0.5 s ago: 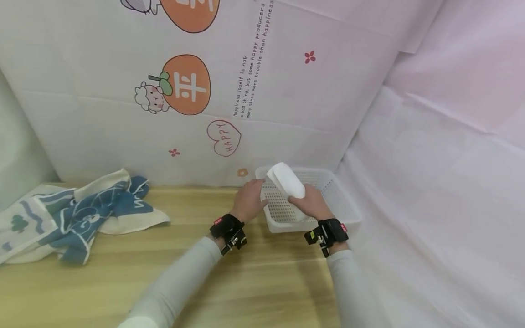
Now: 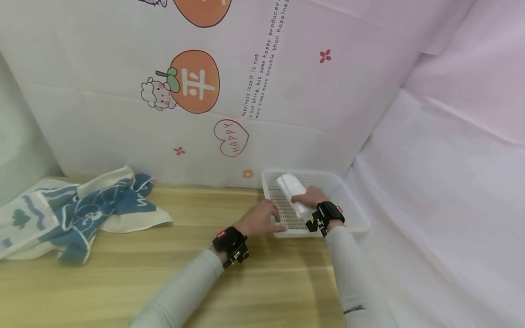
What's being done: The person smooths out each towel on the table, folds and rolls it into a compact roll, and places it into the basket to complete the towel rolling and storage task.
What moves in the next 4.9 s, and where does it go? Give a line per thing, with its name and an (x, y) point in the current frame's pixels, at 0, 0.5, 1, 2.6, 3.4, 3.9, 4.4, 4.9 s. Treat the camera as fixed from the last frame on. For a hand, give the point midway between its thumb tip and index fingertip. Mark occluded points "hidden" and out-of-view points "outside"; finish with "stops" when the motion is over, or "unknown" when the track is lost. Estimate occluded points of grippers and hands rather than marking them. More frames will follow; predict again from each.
plain white towel: (294, 193) (280, 199) (280, 205) stops
blue and cream Doraemon towel: (105, 206) (105, 206) (105, 206) (153, 206) (176, 208) (209, 217) (206, 243) (212, 243)
white towel with blue and green print: (22, 221) (22, 221) (22, 221) hidden (125, 280) (64, 270) outside outside
left hand: (287, 228) (287, 228) (215, 218) unknown
right hand: (304, 201) (288, 209) (284, 187) (175, 236) (223, 178) (232, 169) (210, 209) (237, 256)

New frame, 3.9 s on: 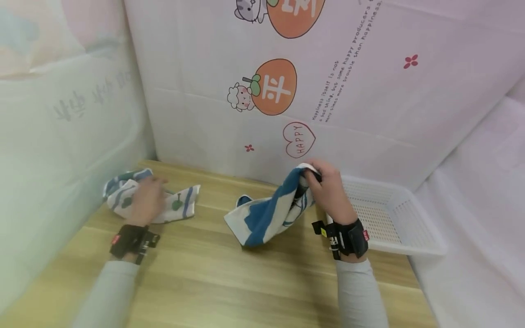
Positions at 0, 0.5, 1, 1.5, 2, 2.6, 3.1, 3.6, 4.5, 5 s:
blue and cream Doraemon towel: (275, 211) (269, 235) (273, 235) (254, 221) (251, 198) (246, 266) (239, 266) (237, 263) (229, 264) (227, 263)
white towel with blue and green print: (191, 235) (145, 205) (145, 205) (145, 205) (145, 205) (145, 205) (149, 197) (160, 184) (172, 168) (172, 168)
right hand: (306, 170) (281, 204) (297, 251) (315, 228) (327, 198) (281, 312) (294, 262) (285, 262) (321, 251) (310, 230)

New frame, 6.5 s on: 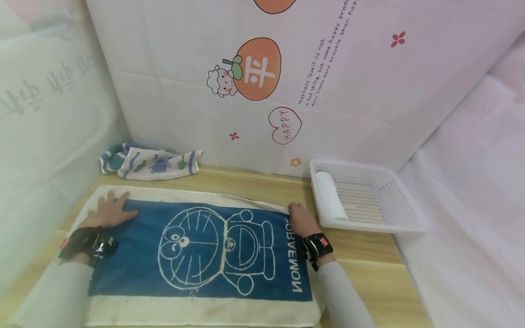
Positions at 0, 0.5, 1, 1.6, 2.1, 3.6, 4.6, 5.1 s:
right hand: (296, 211) (310, 229) (312, 231) (289, 227) (296, 222) (287, 215) (295, 202) (296, 205)

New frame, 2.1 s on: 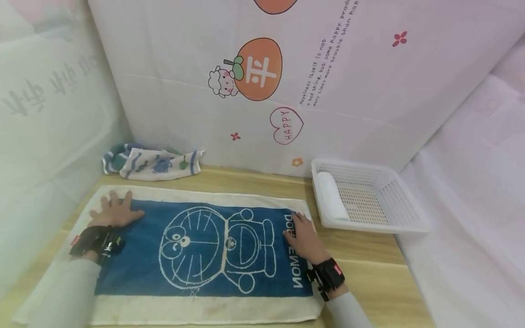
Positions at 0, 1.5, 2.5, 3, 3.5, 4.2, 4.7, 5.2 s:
blue and cream Doraemon towel: (200, 251) (201, 251) (199, 249) (198, 248) (203, 233) (197, 222) (197, 237) (197, 240)
left hand: (140, 202) (140, 198) (133, 183) (125, 184) (114, 167) (92, 199) (81, 241) (90, 261)
right hand: (297, 223) (288, 215) (296, 202) (297, 205) (308, 188) (311, 219) (317, 260) (309, 274)

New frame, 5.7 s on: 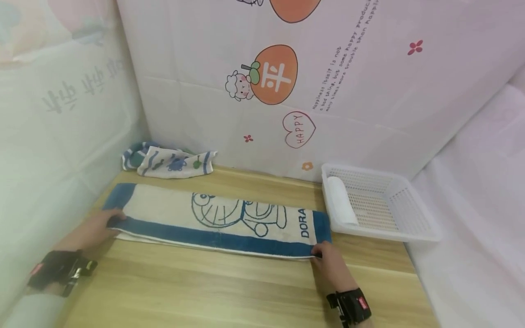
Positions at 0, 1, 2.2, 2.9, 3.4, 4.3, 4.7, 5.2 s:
blue and cream Doraemon towel: (217, 220) (219, 221) (208, 217) (240, 220) (248, 222) (257, 220) (265, 224) (265, 227)
left hand: (127, 228) (126, 221) (110, 175) (241, 175) (278, 208) (263, 202) (252, 203) (244, 209)
right hand: (317, 258) (300, 244) (281, 241) (271, 203) (273, 204) (290, 208) (312, 219) (320, 229)

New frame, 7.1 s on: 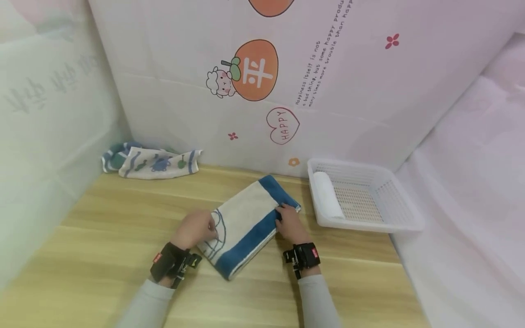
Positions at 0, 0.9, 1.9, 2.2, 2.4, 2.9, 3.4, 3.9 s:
blue and cream Doraemon towel: (249, 224) (248, 219) (248, 213) stops
left hand: (219, 235) (239, 254) (240, 256) (244, 243) (244, 239) (248, 238) (248, 236) (249, 234)
right hand: (279, 214) (268, 213) (260, 254) (261, 245) (262, 247) (260, 239) stops

